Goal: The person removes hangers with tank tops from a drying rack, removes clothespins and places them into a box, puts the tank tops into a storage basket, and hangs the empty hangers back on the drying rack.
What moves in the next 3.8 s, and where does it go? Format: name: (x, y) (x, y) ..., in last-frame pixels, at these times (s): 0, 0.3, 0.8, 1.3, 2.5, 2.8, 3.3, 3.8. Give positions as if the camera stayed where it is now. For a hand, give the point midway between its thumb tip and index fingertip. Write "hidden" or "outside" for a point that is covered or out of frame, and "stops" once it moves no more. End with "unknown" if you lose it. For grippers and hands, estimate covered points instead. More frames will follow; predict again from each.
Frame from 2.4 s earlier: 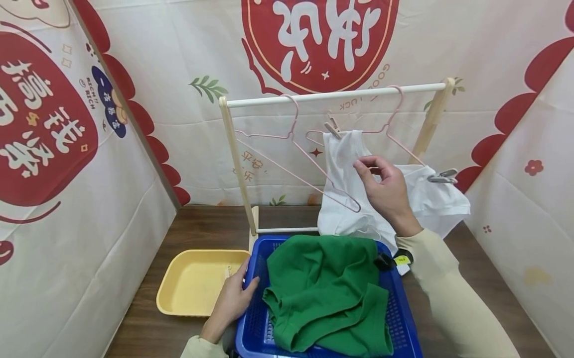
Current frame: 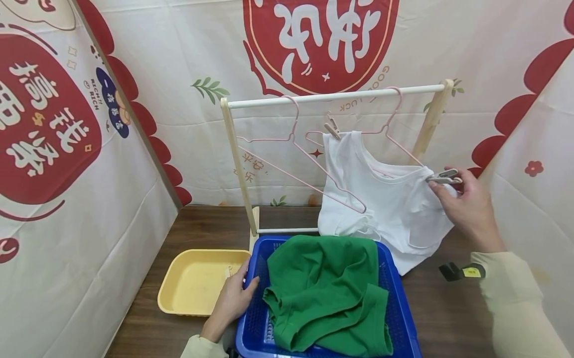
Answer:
pink wire hanger with tank top: (386, 130) (384, 132) (382, 134) (381, 134) (394, 123) (399, 117) (403, 116) (404, 122)
pale pink clothespin: (332, 128) (332, 129) (331, 129) (331, 129) (339, 117) (342, 112) (336, 112) (330, 121)
grey clothespin: (444, 178) (441, 181) (438, 185) (439, 184) (452, 178) (460, 176) (473, 179) (483, 184)
right hand: (446, 178) (439, 188) (435, 194) (436, 195) (444, 188) (451, 186) (463, 190) (470, 196)

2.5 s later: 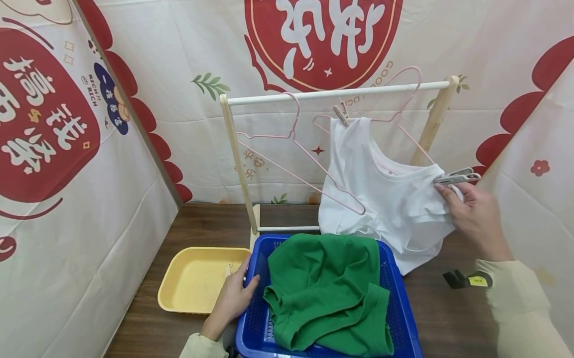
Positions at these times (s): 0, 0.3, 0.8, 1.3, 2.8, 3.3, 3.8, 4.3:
pink wire hanger with tank top: (397, 120) (403, 114) (407, 113) (408, 120) (402, 125) (374, 121) (381, 105) (391, 88)
white tank top: (384, 199) (388, 196) (391, 197) (391, 202) (384, 209) (367, 206) (359, 200) (353, 196)
pale pink clothespin: (342, 114) (344, 109) (339, 109) (333, 118) (312, 130) (289, 130) (281, 115) (279, 96)
grey clothespin: (457, 177) (465, 176) (480, 179) (489, 184) (502, 185) (473, 177) (482, 169) (499, 165)
right hand: (448, 187) (456, 185) (468, 189) (475, 196) (491, 210) (461, 195) (463, 188) (475, 185)

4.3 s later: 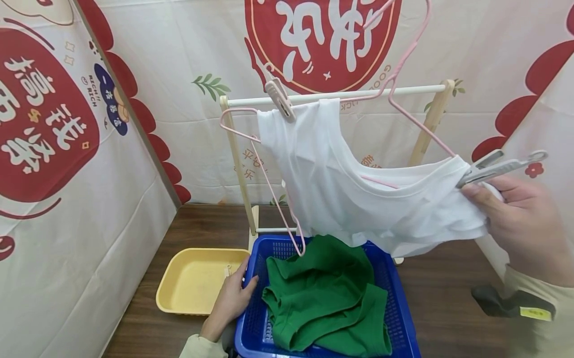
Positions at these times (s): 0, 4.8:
white tank top: (352, 197) (364, 232)
left hand: (263, 265) (291, 253)

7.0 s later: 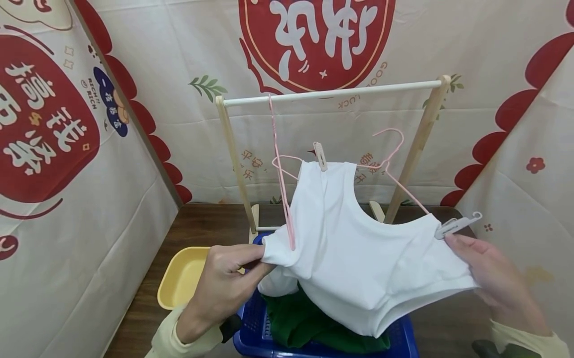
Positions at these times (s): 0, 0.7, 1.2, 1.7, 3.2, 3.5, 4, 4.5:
pink wire hanger with tank top: (386, 168) (397, 176) (387, 183) (378, 189) (337, 206) (332, 209) (328, 213) (325, 216)
white tank top: (352, 254) (351, 266) (345, 272) (342, 277) (325, 289) (325, 290) stops
pale pink clothespin: (320, 156) (334, 162) (328, 170) (323, 179) (285, 202) (282, 208) (277, 213) (276, 217)
grey clothespin: (456, 226) (463, 238) (451, 239) (439, 239) (395, 245) (389, 247) (384, 249) (384, 250)
left hand: (290, 258) (295, 267) (286, 269) (278, 270) (267, 263) (266, 252) (265, 236) (270, 224)
right hand: (450, 239) (457, 253) unknown

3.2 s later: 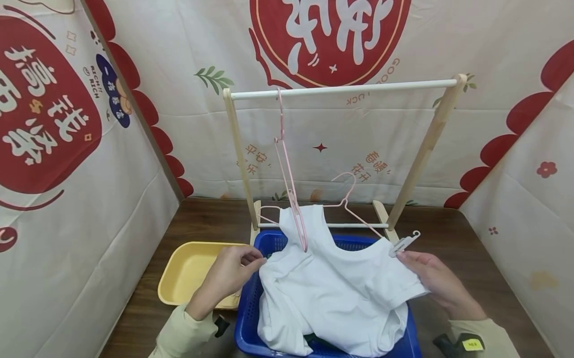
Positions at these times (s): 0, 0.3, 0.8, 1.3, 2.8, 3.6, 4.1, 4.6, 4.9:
pink wire hanger with tank top: (344, 205) (339, 208) (334, 212) (332, 214) (328, 222) (324, 224) stops
pale pink clothespin: (291, 199) (287, 206) (283, 211) (281, 215) (276, 223) (273, 228) (272, 229) stops
grey clothespin: (403, 245) (396, 247) (392, 249) (392, 250) (389, 254) (387, 257) stops
left hand: (273, 262) (272, 250) (271, 233) (276, 221) (290, 223) (281, 219) (282, 223) (284, 234) (283, 235)
right hand: (404, 259) (398, 262) (394, 266) (394, 269) (394, 273) stops

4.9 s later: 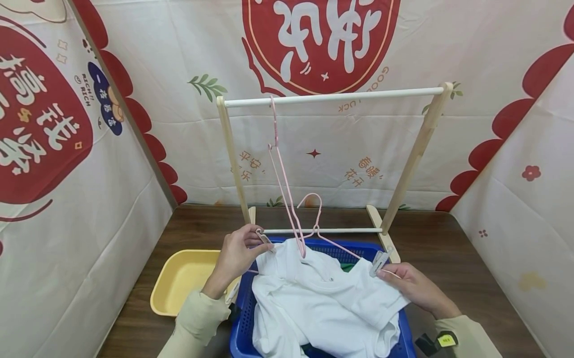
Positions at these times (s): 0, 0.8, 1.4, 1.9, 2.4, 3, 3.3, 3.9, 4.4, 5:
pale pink clothespin: (265, 239) (265, 243) (262, 243) (259, 241) (250, 242) (226, 250) (220, 257) (214, 270) (214, 275) (215, 280)
left hand: (277, 241) (274, 242) (269, 240) (264, 237) (255, 238) (233, 247) (226, 254) (224, 269) (226, 272) (227, 276)

